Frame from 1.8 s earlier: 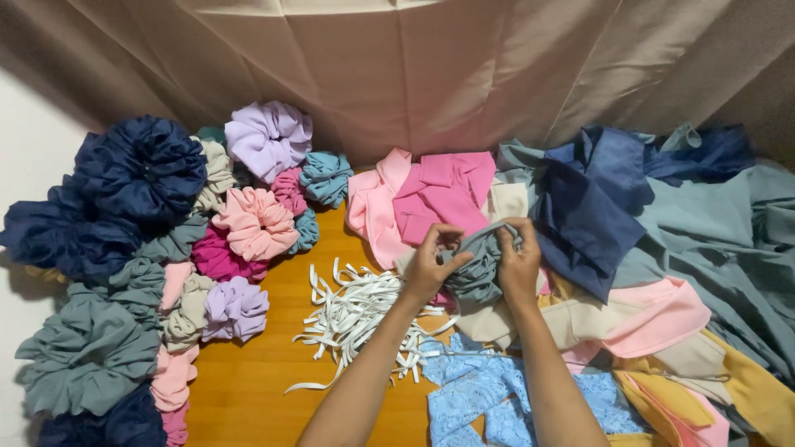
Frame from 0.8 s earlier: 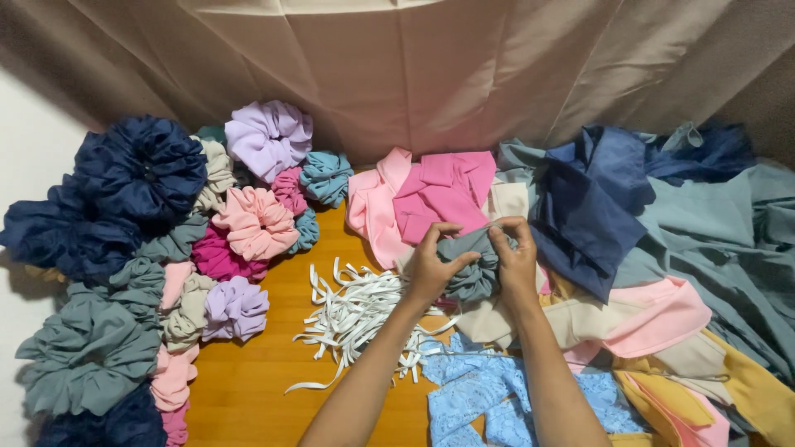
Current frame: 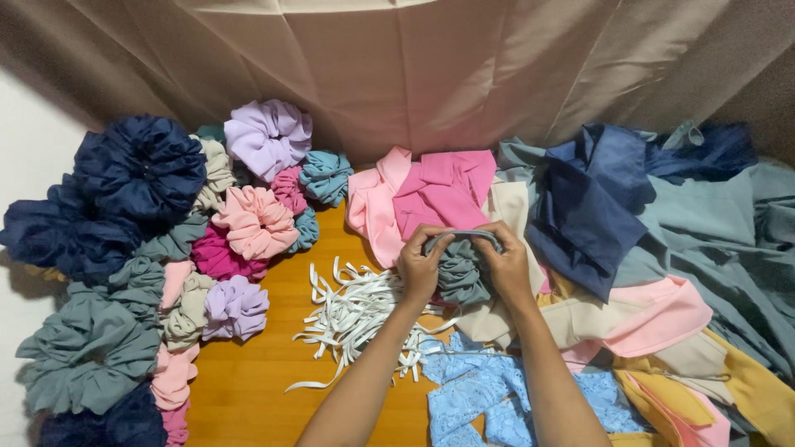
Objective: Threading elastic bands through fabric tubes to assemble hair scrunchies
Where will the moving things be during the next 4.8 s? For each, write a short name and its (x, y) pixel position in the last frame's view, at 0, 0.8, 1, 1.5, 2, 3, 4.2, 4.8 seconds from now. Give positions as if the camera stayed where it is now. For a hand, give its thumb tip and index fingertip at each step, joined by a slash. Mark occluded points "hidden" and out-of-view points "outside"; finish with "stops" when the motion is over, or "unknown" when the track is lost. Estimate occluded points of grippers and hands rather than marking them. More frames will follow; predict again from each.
gray-green fabric scrunchie: (463, 266) (481, 262) (485, 256) (481, 258) (483, 260) (474, 261) (458, 261) (471, 261)
left hand: (456, 235)/(453, 231) (485, 267)/(468, 228) (470, 258)/(468, 238) (464, 260)/(457, 236) (462, 267)/(464, 248) (482, 257)/(472, 235) (440, 232)/(435, 235) (476, 257)/(454, 226)
right hand: (470, 237)/(471, 232) (506, 222)/(505, 225) (527, 219)/(523, 221) (510, 219)/(511, 223) (519, 219)/(517, 235) (487, 227)/(491, 231) (480, 231)/(477, 228) (489, 227)/(491, 229)

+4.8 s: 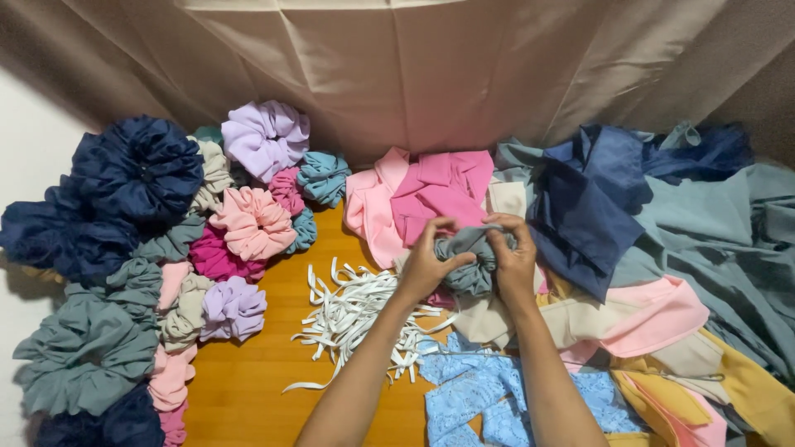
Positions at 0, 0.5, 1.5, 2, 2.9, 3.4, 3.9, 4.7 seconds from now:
gray-green fabric scrunchie: (470, 261) (459, 257) (485, 261) (464, 254) (462, 259) (475, 258) (451, 264) (457, 262)
left hand: (474, 257)/(452, 227) (452, 241)/(438, 238) (479, 260)/(473, 247) (435, 232)/(435, 228) (449, 241)/(446, 238) (463, 247)/(458, 242) (453, 250)/(440, 237) (457, 252)/(443, 246)
right hand: (487, 227)/(489, 229) (467, 238)/(473, 223) (500, 231)/(501, 220) (491, 236)/(489, 223) (489, 230)/(489, 209) (511, 220)/(506, 220) (445, 254)/(452, 246) (469, 241)/(471, 238)

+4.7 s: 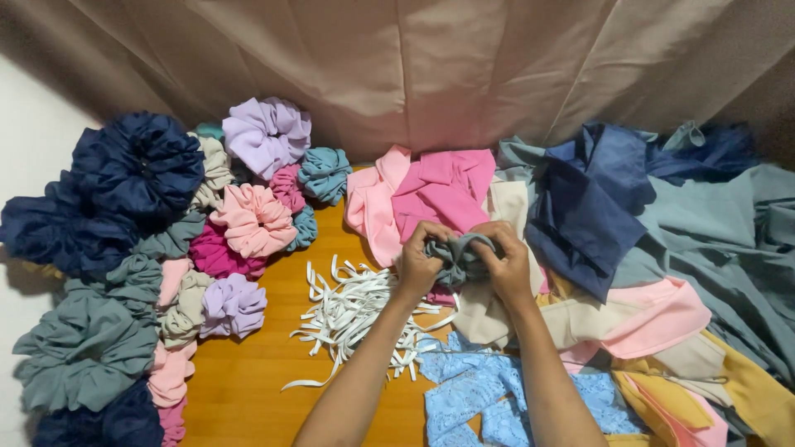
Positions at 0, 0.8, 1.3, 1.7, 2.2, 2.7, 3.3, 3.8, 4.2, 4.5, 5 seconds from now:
gray-green fabric scrunchie: (458, 260) (472, 258) (479, 257) (482, 257) (465, 256) (473, 252) (459, 258) (477, 256) (460, 256) (470, 256) (474, 256)
left hand: (459, 250)/(445, 244) (472, 258)/(461, 244) (469, 250)/(468, 245) (471, 266)/(464, 239) (449, 248)/(434, 252) (453, 255)/(450, 233) (450, 234)/(449, 232) (469, 254)/(459, 248) (455, 246)/(442, 245) (479, 260)/(461, 225) (456, 240)/(456, 234)
right hand: (471, 239)/(473, 236) (498, 233)/(496, 224) (513, 229)/(512, 220) (520, 227)/(527, 221) (490, 234)/(492, 226) (513, 225)/(508, 219) (456, 249)/(465, 222) (523, 218)/(519, 225) (455, 255)/(468, 219) (499, 222)/(500, 221) (513, 219)/(513, 219)

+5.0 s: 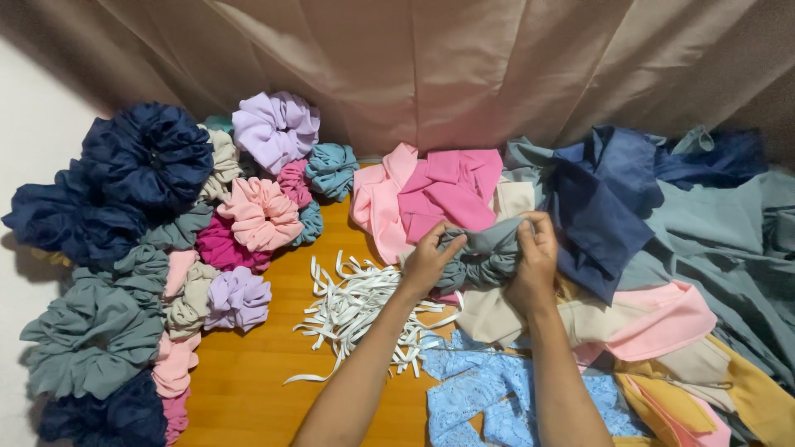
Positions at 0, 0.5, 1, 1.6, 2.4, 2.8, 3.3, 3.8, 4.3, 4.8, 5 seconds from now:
left hand: (464, 239)/(463, 233) (460, 247)/(451, 227) (476, 259)/(467, 222) (462, 250)/(463, 228) (449, 234)/(457, 229) (454, 235)/(459, 230) (471, 249)/(464, 241) (464, 256)/(459, 254) (471, 267)/(473, 260) (477, 257)/(474, 248) (464, 242)/(465, 236)
right hand: (522, 219)/(521, 219) (518, 232)/(514, 218) (513, 219)/(510, 220) (484, 240)/(489, 224) (524, 223)/(533, 214) (492, 235)/(491, 209) (525, 223)/(523, 220) (523, 220)/(520, 215) (526, 223)/(521, 219) (504, 225)/(500, 221) (504, 227)/(500, 222)

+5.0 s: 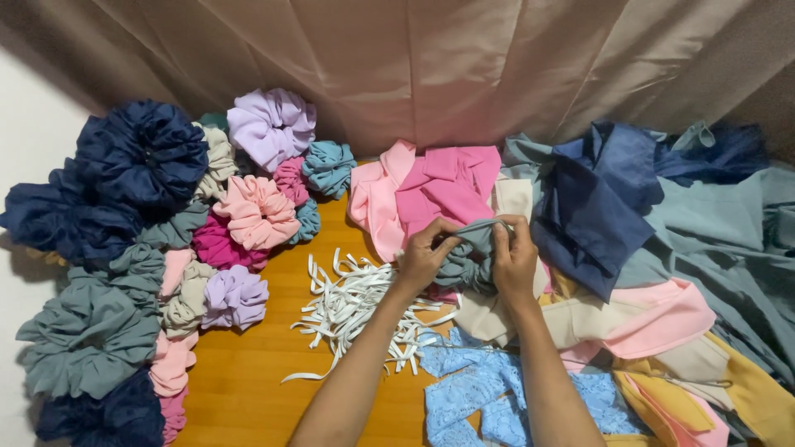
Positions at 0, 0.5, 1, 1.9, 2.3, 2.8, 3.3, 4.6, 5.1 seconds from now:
left hand: (463, 240)/(463, 234) (466, 251)/(469, 229) (456, 242)/(459, 232) (467, 248)/(447, 238) (466, 263)/(460, 247) (457, 265)/(461, 241) (461, 242)/(466, 237) (480, 260)/(469, 224) (473, 265)/(468, 250)
right hand: (502, 225)/(498, 220) (514, 224)/(510, 220) (457, 252)/(466, 217) (469, 238)/(473, 226) (519, 222)/(521, 217) (522, 226)/(512, 211) (506, 227)/(501, 216) (483, 227)/(486, 224) (502, 221)/(503, 217)

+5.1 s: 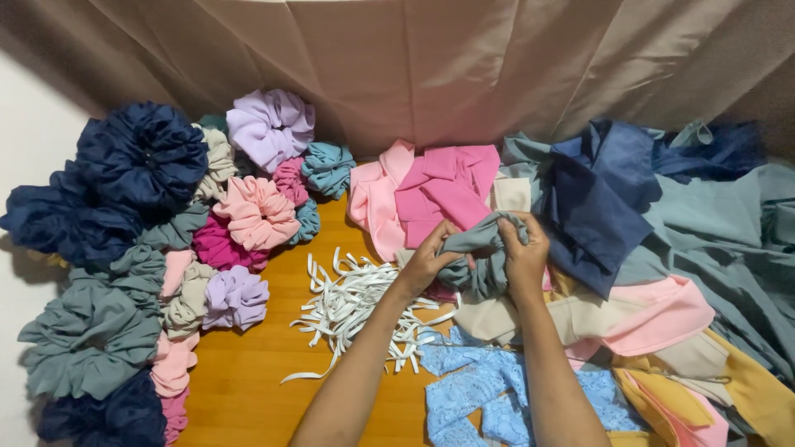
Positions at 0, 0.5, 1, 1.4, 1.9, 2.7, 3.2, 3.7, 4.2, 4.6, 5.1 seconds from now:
gray-green fabric scrunchie: (478, 256) (486, 267) (476, 252) (473, 250) (470, 261) (471, 263) (474, 258) (466, 256) (463, 266) (472, 267) (472, 266)
left hand: (473, 263)/(467, 249) (473, 271)/(492, 253) (471, 260)/(467, 215) (468, 254)/(464, 216) (475, 264)/(464, 221) (471, 260)/(466, 235) (466, 247)/(470, 234) (460, 242)/(468, 229) (465, 247)/(466, 256) (473, 273)/(471, 229) (461, 258)/(470, 256)
right hand: (501, 220)/(503, 215) (526, 215)/(530, 211) (509, 218)/(512, 213) (516, 225)/(514, 215) (487, 231)/(482, 222) (514, 224)/(507, 216) (528, 222)/(526, 215) (480, 236)/(485, 205) (489, 227)/(484, 223) (517, 220)/(512, 216) (532, 218)/(533, 214)

